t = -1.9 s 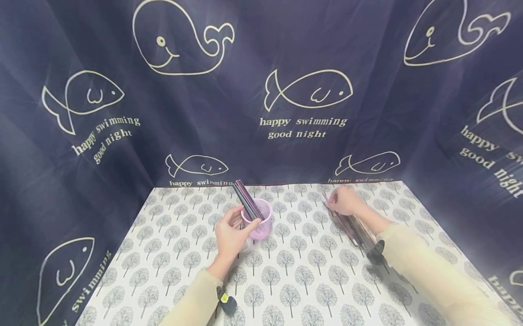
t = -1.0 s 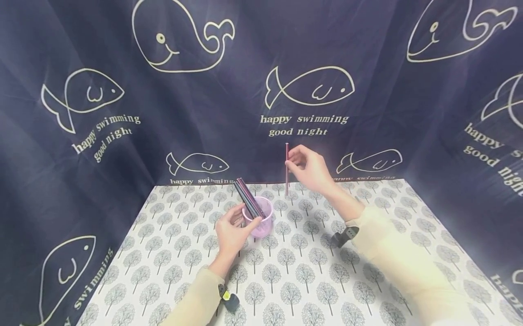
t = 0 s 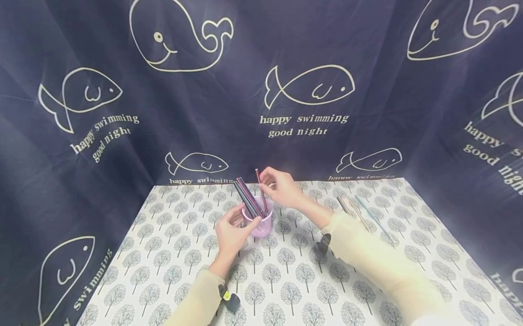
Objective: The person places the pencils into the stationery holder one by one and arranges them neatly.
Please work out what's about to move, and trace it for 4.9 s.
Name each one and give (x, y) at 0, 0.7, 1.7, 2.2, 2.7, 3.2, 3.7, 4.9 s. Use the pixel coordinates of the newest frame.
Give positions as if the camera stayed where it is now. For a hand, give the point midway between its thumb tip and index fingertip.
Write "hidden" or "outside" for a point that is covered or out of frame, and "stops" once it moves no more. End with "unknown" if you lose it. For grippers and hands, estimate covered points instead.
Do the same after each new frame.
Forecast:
right hand: (265, 184) (257, 188) (292, 176) (322, 169) (342, 180) (348, 189) (351, 204) (351, 208)

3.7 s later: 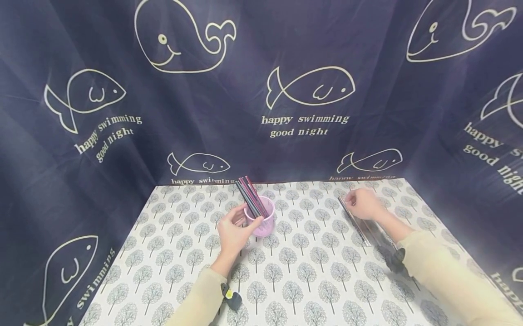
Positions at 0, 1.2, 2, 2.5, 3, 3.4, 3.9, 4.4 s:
black pencil: (352, 220) (348, 212) (343, 183) (330, 176) (312, 171) (301, 167) (283, 169) (272, 174)
right hand: (352, 204) (352, 208) (347, 179) (335, 173) (317, 169) (306, 165) (288, 168) (278, 174)

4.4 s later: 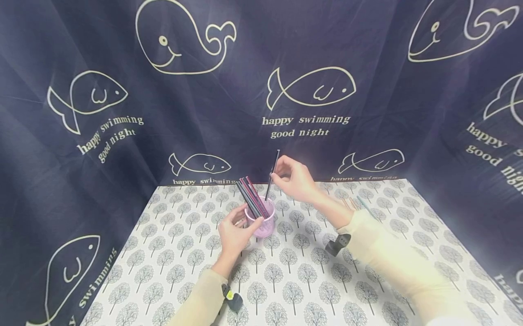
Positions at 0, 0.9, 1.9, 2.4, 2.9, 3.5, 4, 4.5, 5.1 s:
black pencil: (272, 175) (256, 198) (252, 199) (253, 199) (253, 199) hidden hidden hidden hidden
right hand: (278, 175) (260, 195) (257, 202) (277, 185) (310, 176) (345, 184) (353, 200) (356, 210) (352, 197)

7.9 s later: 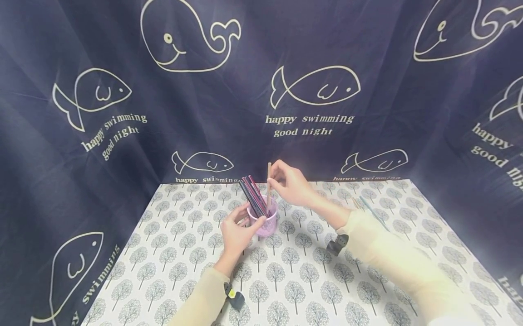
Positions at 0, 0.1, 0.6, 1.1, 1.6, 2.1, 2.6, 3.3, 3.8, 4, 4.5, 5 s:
yellow pencil: (269, 187) (268, 191) (264, 199) (261, 198) (256, 199) stops
yellow pencil: (367, 220) (367, 220) (367, 220) (367, 220) (367, 220) (367, 220) (367, 220) (367, 220) (367, 223) (365, 220) (350, 191) (322, 170)
right hand: (275, 179) (273, 182) (268, 194) (261, 191) (262, 189) (299, 166) (339, 173) (365, 205) (370, 214) (370, 210) (354, 183) (329, 167)

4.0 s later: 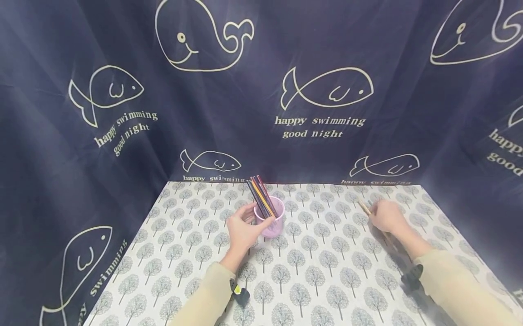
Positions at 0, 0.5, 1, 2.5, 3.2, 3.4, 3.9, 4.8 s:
yellow pencil: (374, 225) (360, 195) (332, 172) (274, 196) (268, 198) stops
right hand: (379, 215) (364, 187) (339, 169) (278, 193) (272, 195) (270, 195) (283, 185) (347, 175)

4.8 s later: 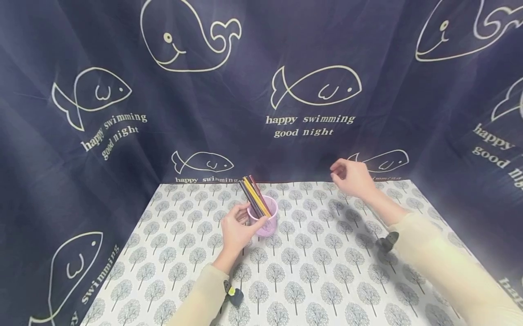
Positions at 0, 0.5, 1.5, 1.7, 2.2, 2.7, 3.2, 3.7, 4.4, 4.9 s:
teal pencil: (380, 220) (380, 220) (380, 220) (379, 220) (367, 205) (338, 183) (308, 164) (278, 171) (268, 192) (265, 192)
right hand: (338, 173) (364, 187) (381, 211) (382, 212) (370, 195) (343, 175) (316, 160) (287, 170) (273, 189) (270, 190)

